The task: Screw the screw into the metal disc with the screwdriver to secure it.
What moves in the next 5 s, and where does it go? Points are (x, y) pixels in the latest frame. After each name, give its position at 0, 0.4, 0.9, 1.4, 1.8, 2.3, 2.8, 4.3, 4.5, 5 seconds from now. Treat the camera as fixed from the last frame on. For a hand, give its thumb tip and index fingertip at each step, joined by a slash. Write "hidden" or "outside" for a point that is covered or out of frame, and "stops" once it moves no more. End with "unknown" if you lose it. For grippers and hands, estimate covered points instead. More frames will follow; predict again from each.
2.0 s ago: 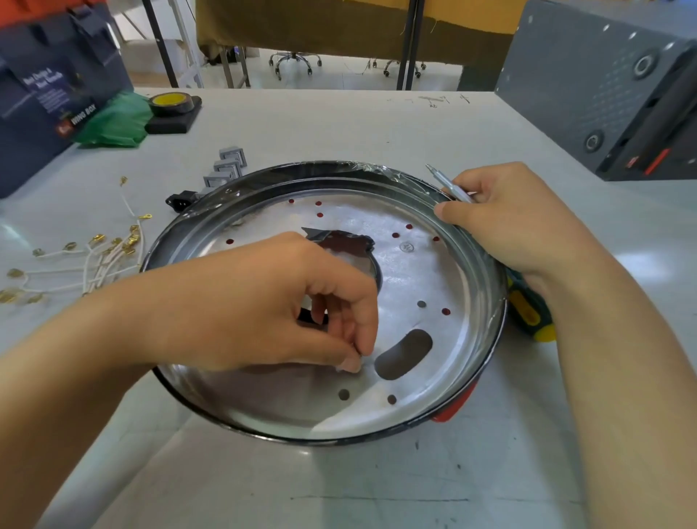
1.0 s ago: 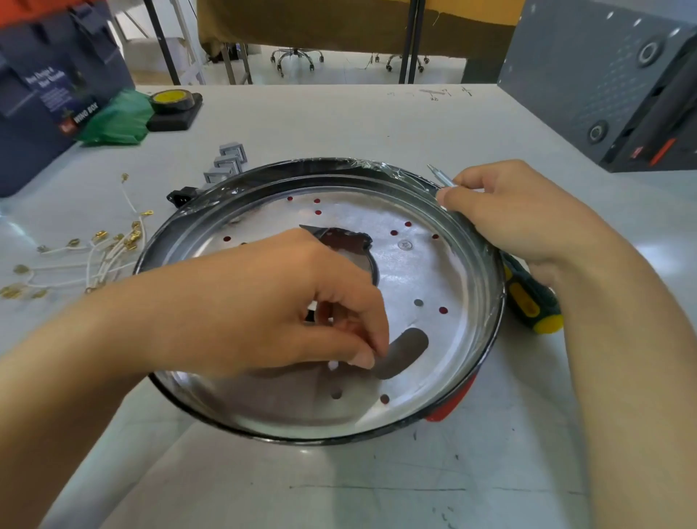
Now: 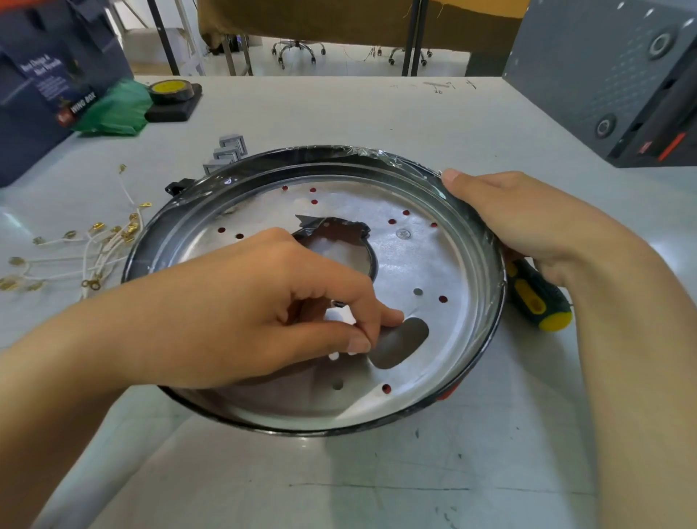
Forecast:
slim silver screwdriver: hidden hidden hidden hidden hidden hidden hidden (503, 144) (511, 98) (428, 257)
small silver screw: hidden hidden hidden hidden (388, 364) (398, 368) (396, 373) stops
left hand: (381, 341)/(373, 352) (386, 330)/(379, 339) (389, 333)/(381, 338) (400, 372)/(402, 358) (391, 373)/(408, 367) (405, 368)/(406, 367) (404, 372)/(409, 374) (399, 384)/(406, 377) stops
right hand: (442, 166)/(428, 216) (436, 162)/(438, 213) (431, 164)/(451, 208) (429, 165)/(449, 209) (431, 163)/(449, 209) (433, 164)/(450, 208) (434, 164)/(449, 208) (485, 124)/(473, 103) (506, 132)/(434, 121) (402, 298)/(411, 296)

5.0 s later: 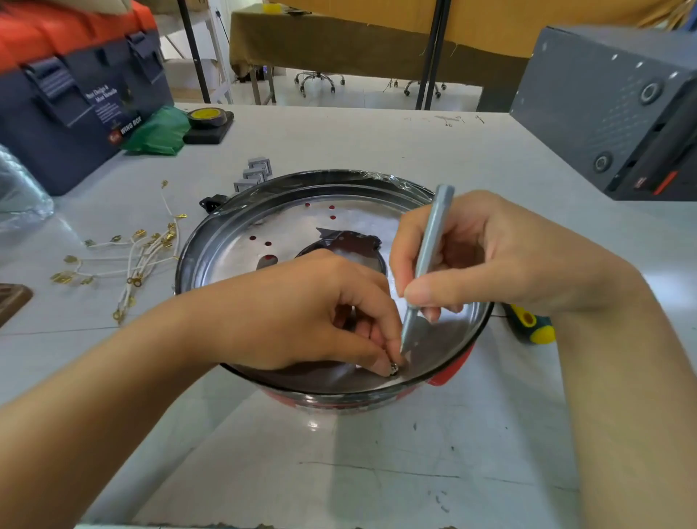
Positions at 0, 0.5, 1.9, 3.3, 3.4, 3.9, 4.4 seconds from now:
round metal disc with red base: (334, 286) (334, 286) (334, 286) (320, 286) stops
slim silver screwdriver: (426, 265) (416, 290) (422, 308) (406, 308) (401, 306) (399, 306) (396, 319)
small silver screw: (394, 369) (392, 372) (395, 378) (375, 382) stops
left hand: (394, 375)/(404, 366) (395, 374)/(401, 368) (381, 357)/(405, 359) (380, 370)/(406, 315) (381, 369)/(405, 313) (381, 363)/(414, 310) (378, 363)/(404, 315)
right hand: (403, 298)/(410, 295) (395, 322)/(400, 324) (404, 329)/(412, 308) (387, 336)/(391, 335) (369, 329)/(408, 333) (375, 340)/(386, 330) (364, 321)/(382, 322)

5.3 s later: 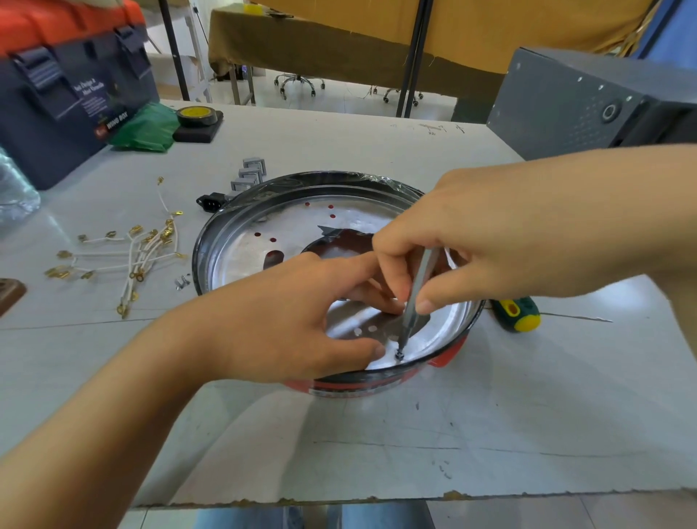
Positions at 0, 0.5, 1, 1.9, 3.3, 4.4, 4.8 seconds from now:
slim silver screwdriver: (417, 292) (411, 309) (415, 313) (417, 314) (410, 290) (410, 311) (430, 278)
left hand: (400, 346)/(427, 296) (397, 348)/(417, 305) (393, 346)/(416, 300) (391, 347)/(412, 304) (389, 346)/(419, 308) (383, 344)/(412, 305) (388, 343)/(413, 300)
right hand: (392, 318)/(404, 310) (385, 307)/(383, 289) (396, 319)/(402, 310) (375, 305)/(430, 311) (381, 297)/(395, 303) (384, 297)/(399, 295) (403, 283)/(413, 285)

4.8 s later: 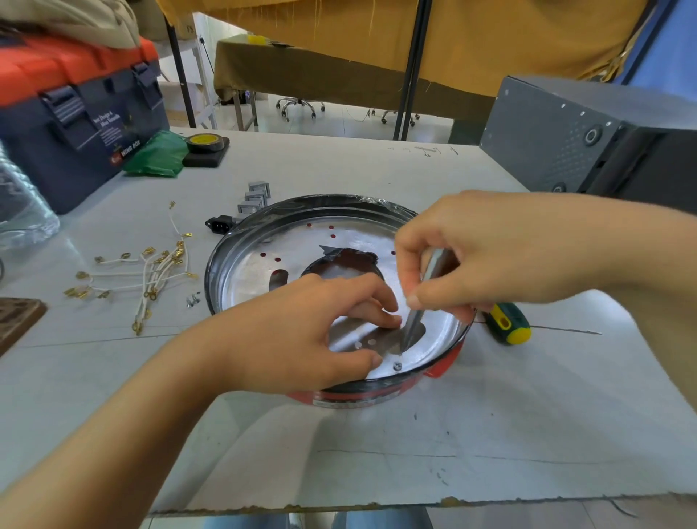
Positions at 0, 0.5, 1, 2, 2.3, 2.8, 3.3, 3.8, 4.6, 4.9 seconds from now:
round metal disc with red base: (341, 296) (346, 292) (357, 288) (358, 328) (364, 340) (364, 353) (339, 353) (330, 349) stops
slim silver screwdriver: (423, 294) (506, 218) (459, 231) (435, 234) (420, 229) (404, 225) (439, 245) (456, 252) (450, 249) (449, 250)
small silver screw: (397, 366) (397, 366) (397, 366) (440, 384) (454, 369) (464, 344) (438, 419) (373, 444) stops
small silver screw: hidden hidden hidden hidden hidden hidden (323, 255) (375, 280) (420, 289) (428, 294)
left hand: (385, 355)/(408, 315) (366, 280)/(381, 272) (164, 280)/(175, 271) (186, 266)/(186, 263) (212, 241)/(221, 242) (290, 232)/(301, 231) (322, 251)/(334, 252) (376, 276)/(386, 278) (417, 284)/(428, 286) (428, 288)/(438, 289)
right hand: (398, 299)/(407, 301) (473, 184)/(463, 216) (424, 247)/(427, 252) (417, 251)/(401, 253) (398, 243)/(392, 249) (380, 237)/(373, 242) (416, 262)/(429, 269) (432, 276)/(437, 286) (442, 278)/(458, 280) (440, 276)/(451, 285)

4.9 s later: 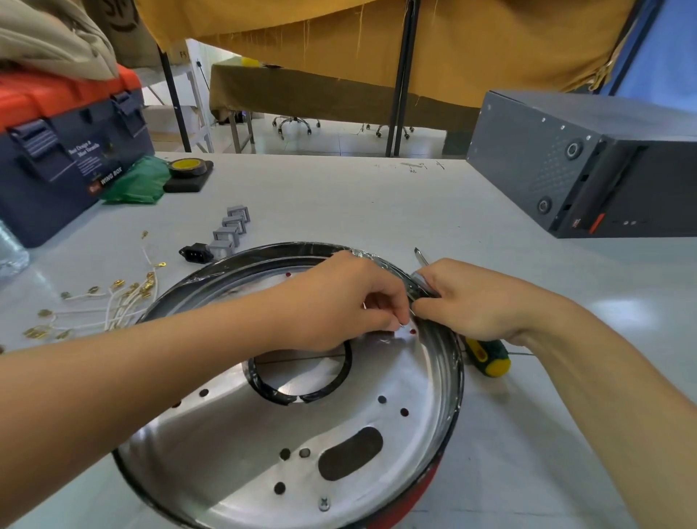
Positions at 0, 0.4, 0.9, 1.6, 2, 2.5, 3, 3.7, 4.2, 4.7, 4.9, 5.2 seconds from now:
small silver screw: (400, 326) (405, 329) (399, 324) (402, 326) (403, 327) (409, 330) (415, 329) hidden hidden hidden hidden hidden
left hand: (399, 319)/(409, 320) (401, 320)/(413, 321) (394, 316)/(407, 318) (398, 319)/(411, 321) (401, 320)/(411, 321) (407, 323)/(416, 325) (411, 329)/(420, 326) (417, 326)/(420, 327) (416, 324)/(427, 321) (418, 325)/(421, 327) (413, 325)/(414, 329) (419, 326)/(418, 330)
right hand: (415, 303)/(425, 314) (409, 305)/(420, 315) (409, 300)/(417, 309) (413, 298)/(416, 304) (412, 300)/(418, 305) (409, 303)/(413, 309) (414, 303)/(416, 313) (415, 298)/(419, 301) (416, 295)/(411, 299) (410, 288)/(412, 312) (410, 285)/(412, 313) (411, 274)/(411, 300)

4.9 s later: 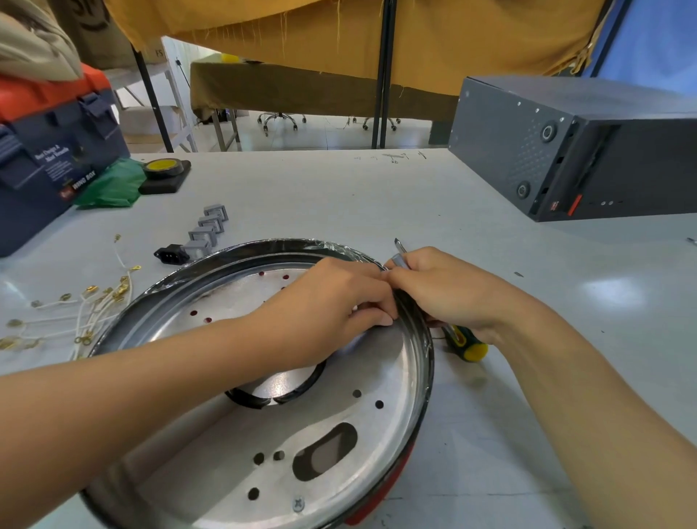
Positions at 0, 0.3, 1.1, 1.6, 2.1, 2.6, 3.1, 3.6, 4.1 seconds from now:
left hand: (387, 315)/(389, 319) (393, 315)/(392, 320) (391, 314)/(398, 316) (387, 316)/(393, 318) (371, 312)/(385, 315) (376, 310)/(391, 312) (383, 316)/(388, 319) (388, 318)/(393, 317) (390, 320)/(394, 319)
right hand: (385, 276)/(387, 303) (384, 264)/(386, 290) (380, 269)/(401, 304) (379, 268)/(406, 299) (375, 267)/(406, 295) (374, 267)/(407, 296) (374, 266)/(406, 297) (374, 265)/(401, 299) (382, 270)/(404, 300)

